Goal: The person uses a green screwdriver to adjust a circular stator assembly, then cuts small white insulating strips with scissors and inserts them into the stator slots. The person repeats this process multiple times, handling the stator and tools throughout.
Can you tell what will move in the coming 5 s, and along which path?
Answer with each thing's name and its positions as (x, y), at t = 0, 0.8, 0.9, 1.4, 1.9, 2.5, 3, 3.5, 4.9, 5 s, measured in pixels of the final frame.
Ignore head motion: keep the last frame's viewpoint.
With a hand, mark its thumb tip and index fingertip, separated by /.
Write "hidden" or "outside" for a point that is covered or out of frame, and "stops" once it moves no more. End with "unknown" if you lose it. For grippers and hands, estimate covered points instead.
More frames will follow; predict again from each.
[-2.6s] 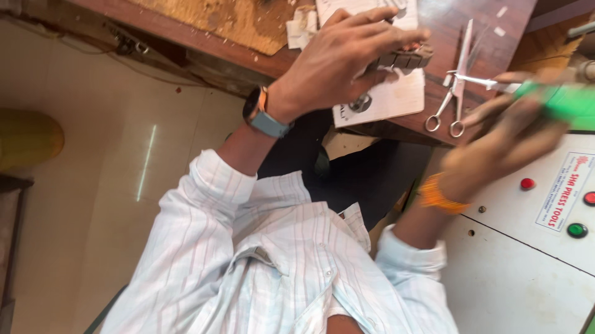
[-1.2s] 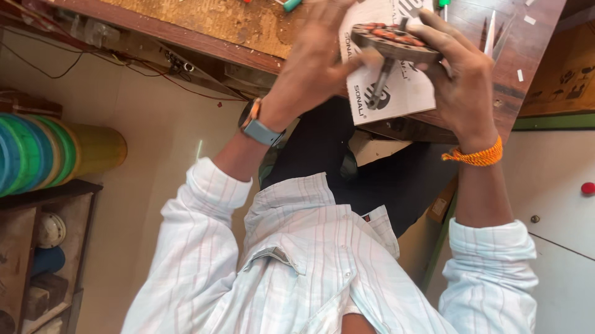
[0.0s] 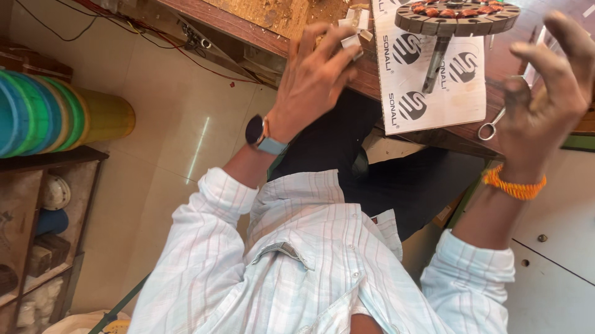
steel scissors: (525, 82) (529, 93) (523, 101) (567, 197) (502, 164) (469, 155) (490, 143) (406, 171) (396, 174) (395, 174)
small white insulating strip: (351, 43) (342, 78) (341, 78) (378, 109) (410, 154) (408, 157) (411, 144) (407, 135) (394, 136) (392, 136)
left hand: (354, 72)/(358, 49) (346, 74)/(343, 70) (344, 75)/(341, 69) (376, 103)/(378, 91) (407, 152)/(407, 106) (405, 155)/(409, 149) (410, 138)/(414, 133) (407, 129)/(403, 126) (394, 127)/(389, 129) (393, 126)/(390, 127)
right hand: (500, 81)/(520, 43) (499, 140)/(531, 127) (501, 153)/(531, 136) (496, 166)/(515, 158) (415, 160)/(422, 148) (397, 152)/(412, 152) (413, 162)/(417, 144) (387, 229)/(376, 193) (383, 216)/(375, 196) (384, 216)/(375, 198)

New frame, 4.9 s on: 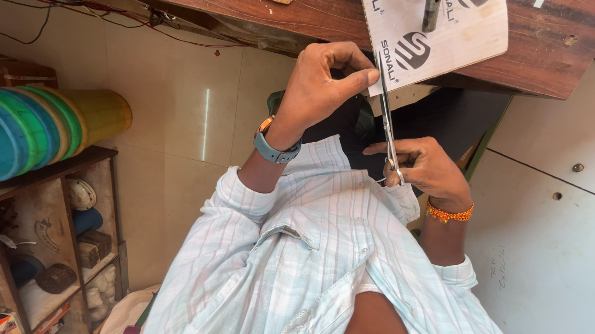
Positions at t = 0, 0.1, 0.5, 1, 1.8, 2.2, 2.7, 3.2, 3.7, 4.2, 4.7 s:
steel scissors: (388, 128) (387, 128) (525, 123) (461, 80) (484, 109) (479, 80) (393, 118) (398, 121) (393, 118) (393, 124) (534, 119)
small white insulating strip: (376, 85) (373, 85) (369, 85) hidden hidden (401, 84) (394, 66) (390, 68) (380, 66) (374, 63) (414, 92)
left hand: (373, 75)/(369, 77) (372, 73)/(370, 75) (366, 87)/(386, 65) (378, 126)/(423, 95) (405, 110)/(420, 103) (396, 83)/(405, 61) (393, 54)/(397, 46) (387, 59)/(387, 53) (378, 57)/(379, 56) (371, 47)/(374, 49) (407, 97)/(403, 86)
right hand: (382, 176)/(372, 155) (383, 175)/(372, 157) (429, 151)/(433, 104) (388, 114)/(401, 89) (413, 91)/(440, 77) (405, 103)/(416, 67) (375, 190)/(364, 142) (380, 190)/(370, 148) (377, 178)/(369, 146) (378, 175)/(373, 155) (428, 94)/(462, 80)

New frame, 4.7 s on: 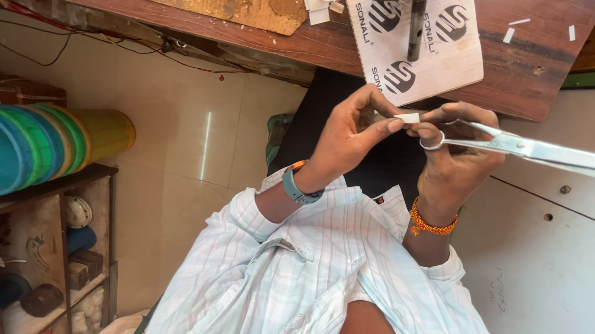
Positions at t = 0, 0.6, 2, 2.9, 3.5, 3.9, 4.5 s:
steel scissors: (513, 145) (396, 147) (533, 41) stops
small white insulating strip: (407, 119) (393, 105) (368, 104) (394, 112) (402, 109) (404, 92) (405, 101)
left hand: (402, 123)/(398, 114) (383, 103)/(388, 95) (358, 100)/(360, 97) (386, 114)/(390, 114) (390, 115)/(391, 108) (394, 103)/(398, 91) (396, 108)/(399, 96)
right hand: (419, 121)/(448, 110) (374, 202)/(371, 170) (533, 89)/(563, 48) (397, 120)/(404, 113) (409, 109)/(408, 95) (406, 91)/(406, 88) (407, 97)/(413, 80)

